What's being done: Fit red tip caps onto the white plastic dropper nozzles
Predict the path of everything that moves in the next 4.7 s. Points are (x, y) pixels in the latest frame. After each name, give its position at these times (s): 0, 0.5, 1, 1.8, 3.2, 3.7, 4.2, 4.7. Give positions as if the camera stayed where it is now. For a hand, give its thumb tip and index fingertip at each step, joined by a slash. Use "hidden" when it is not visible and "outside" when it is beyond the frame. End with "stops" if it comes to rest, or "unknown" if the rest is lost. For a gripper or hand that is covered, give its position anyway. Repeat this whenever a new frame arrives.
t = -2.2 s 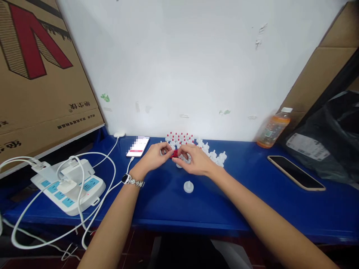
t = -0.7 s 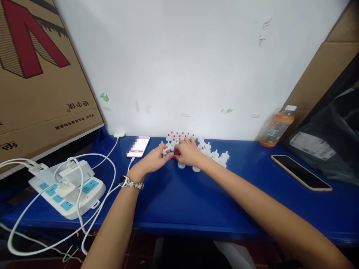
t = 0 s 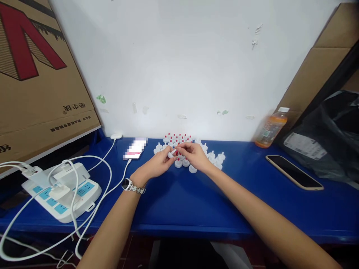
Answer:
white dropper nozzle: (172, 154) (173, 155) (175, 154) (178, 164) hidden hidden hidden hidden
white dropper nozzle: hidden hidden hidden (161, 162) (171, 157) (170, 157) (179, 170) (180, 169)
red tip cap: (177, 149) (177, 151) (179, 151) (178, 158) hidden hidden hidden hidden
red tip cap: hidden hidden hidden hidden (174, 153) (175, 153) (179, 165) (179, 165)
left hand: (178, 157)/(175, 157) (179, 159)/(178, 155) (182, 157)/(183, 151) (162, 160)/(163, 161) (177, 160)/(176, 147) (178, 161)/(176, 146) (159, 155)/(157, 154) (162, 149)/(163, 149)
right hand: (177, 148)/(176, 150) (176, 149)/(175, 152) (177, 146)/(181, 149) (178, 156)/(179, 156) (172, 154)/(176, 155) (174, 151)/(179, 153) (179, 167)/(179, 167) (172, 161)/(174, 160)

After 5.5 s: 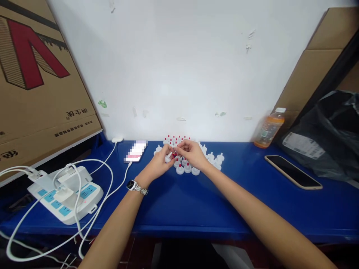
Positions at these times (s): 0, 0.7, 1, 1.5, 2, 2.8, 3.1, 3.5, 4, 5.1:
white dropper nozzle: (169, 156) (169, 156) (166, 163) (169, 166) stops
white dropper nozzle: hidden hidden hidden hidden (160, 148) (161, 152) (161, 152) (169, 157) (167, 156) (162, 157)
red tip cap: (174, 150) (172, 152) (168, 158) (169, 161) (169, 161) (169, 161) (169, 161) hidden hidden hidden
left hand: (176, 159)/(174, 154) (178, 160)/(175, 148) (155, 148)/(155, 148) (157, 153)/(157, 152) (162, 147)/(164, 150) (162, 145)/(165, 154) (167, 150)/(164, 156) (176, 158)/(175, 155) (176, 159)/(173, 147) (155, 149)/(157, 152)
right hand: (174, 148)/(178, 150) (168, 151)/(174, 153) (168, 159)/(169, 160) (169, 153)/(170, 155) (172, 159)/(174, 158) (171, 158)/(170, 159) (169, 149)/(170, 150) (171, 150)/(173, 152) (168, 151)/(172, 154) (164, 153)/(164, 153)

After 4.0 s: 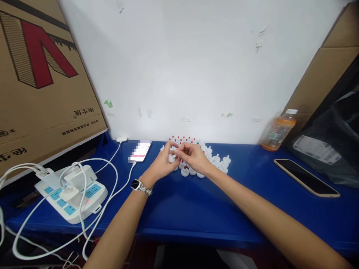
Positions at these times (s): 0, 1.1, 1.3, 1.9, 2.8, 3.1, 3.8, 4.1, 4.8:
white dropper nozzle: (172, 157) (166, 157) (159, 159) (169, 162) stops
white dropper nozzle: hidden hidden hidden hidden (165, 152) (166, 152) (175, 155) (178, 155) (175, 146)
red tip cap: (176, 152) (168, 152) (163, 155) hidden hidden hidden hidden hidden hidden
red tip cap: hidden hidden hidden hidden hidden hidden (181, 150) (182, 151) (181, 142)
left hand: (181, 159)/(178, 147) (159, 149)/(161, 153) (157, 149)/(159, 151) (161, 152)/(161, 155) (171, 152)/(171, 153) (171, 151)/(171, 154) (180, 157)/(179, 156) (184, 158)/(185, 154) (178, 155)/(174, 139)
right hand: (174, 152)/(177, 155) (168, 153)/(168, 154) (164, 155)/(165, 156) (168, 153)/(168, 151) (177, 160)/(179, 159) (176, 157)/(178, 157) (181, 152)/(183, 150) (181, 149)/(184, 153) (182, 143)/(184, 147)

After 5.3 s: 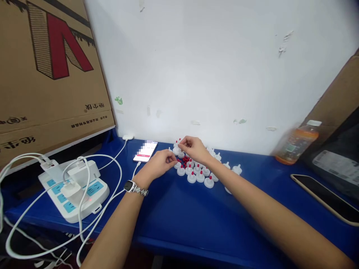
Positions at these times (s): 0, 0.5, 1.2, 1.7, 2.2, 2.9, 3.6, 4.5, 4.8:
white dropper nozzle: hidden hidden hidden (174, 155) (176, 156) (176, 155) (182, 159) (191, 158) (194, 151)
red tip cap: hidden hidden hidden hidden hidden hidden (191, 156) (195, 154) (199, 146)
left hand: (177, 162)/(177, 164) (176, 163)/(175, 165) (177, 162)/(177, 164) (179, 159)/(177, 160) (182, 158)/(182, 157) (180, 155)/(178, 160) (188, 164)/(186, 161) (198, 165)/(196, 148) (187, 155)/(184, 141)
right hand: (179, 146)/(181, 147) (178, 151)/(177, 152) (179, 154)/(176, 156) (183, 151)/(183, 151) (183, 150)/(182, 155) (185, 162)/(185, 162) (193, 155)/(193, 156) (195, 152)/(199, 158) (198, 146)/(200, 149)

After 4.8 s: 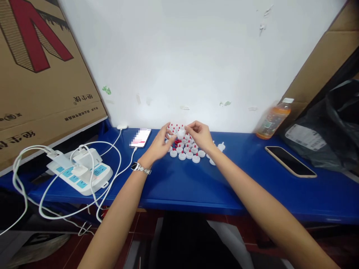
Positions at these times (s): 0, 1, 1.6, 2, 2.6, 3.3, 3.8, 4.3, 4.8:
white dropper nozzle: (181, 134) (168, 136) hidden hidden hidden hidden hidden hidden hidden
white dropper nozzle: hidden hidden (165, 139) (167, 137) (168, 137) (175, 138) (179, 139) (176, 134) (172, 134)
red tip cap: (185, 129) (168, 132) hidden hidden hidden hidden hidden hidden hidden
left hand: (175, 137)/(172, 125) (162, 137)/(163, 135) (169, 140)/(169, 138) (169, 140)/(170, 138) (170, 137)/(171, 138) (178, 141)/(180, 139) (181, 140)/(183, 136) (175, 135)/(175, 126) (169, 144)/(170, 145)
right hand: (184, 129)/(186, 132) (168, 133)/(169, 133) (175, 143)/(177, 144) (177, 143)/(177, 143) (177, 136)/(177, 137) (182, 137)/(182, 138) (183, 134)/(185, 135) (178, 129)/(183, 130) (175, 133)/(172, 133)

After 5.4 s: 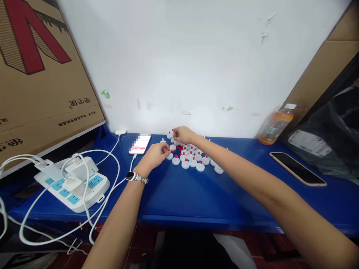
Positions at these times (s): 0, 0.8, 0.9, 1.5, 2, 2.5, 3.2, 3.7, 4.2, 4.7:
white dropper nozzle: (163, 140) (163, 142) (163, 142) (164, 144) (165, 144) (174, 150) (168, 137) (170, 135) stops
red tip cap: hidden hidden hidden hidden (173, 143) (178, 144) (170, 132) stops
left hand: (171, 151)/(171, 151) (158, 148)/(159, 147) (160, 146)/(159, 144) (168, 147)/(167, 144) (169, 145)/(166, 150) (178, 154)/(176, 154) (165, 144)/(164, 143) (168, 147)/(167, 149) (177, 150)/(175, 152) (180, 154)/(178, 156)
right hand: (178, 138)/(176, 138) (163, 140)/(163, 139) (164, 138)/(163, 138) (176, 150)/(176, 151) (174, 145)/(174, 145) (177, 144)/(179, 146) (171, 133)/(171, 134) (173, 134)/(171, 135) (191, 133)/(191, 136) (203, 133)/(201, 134)

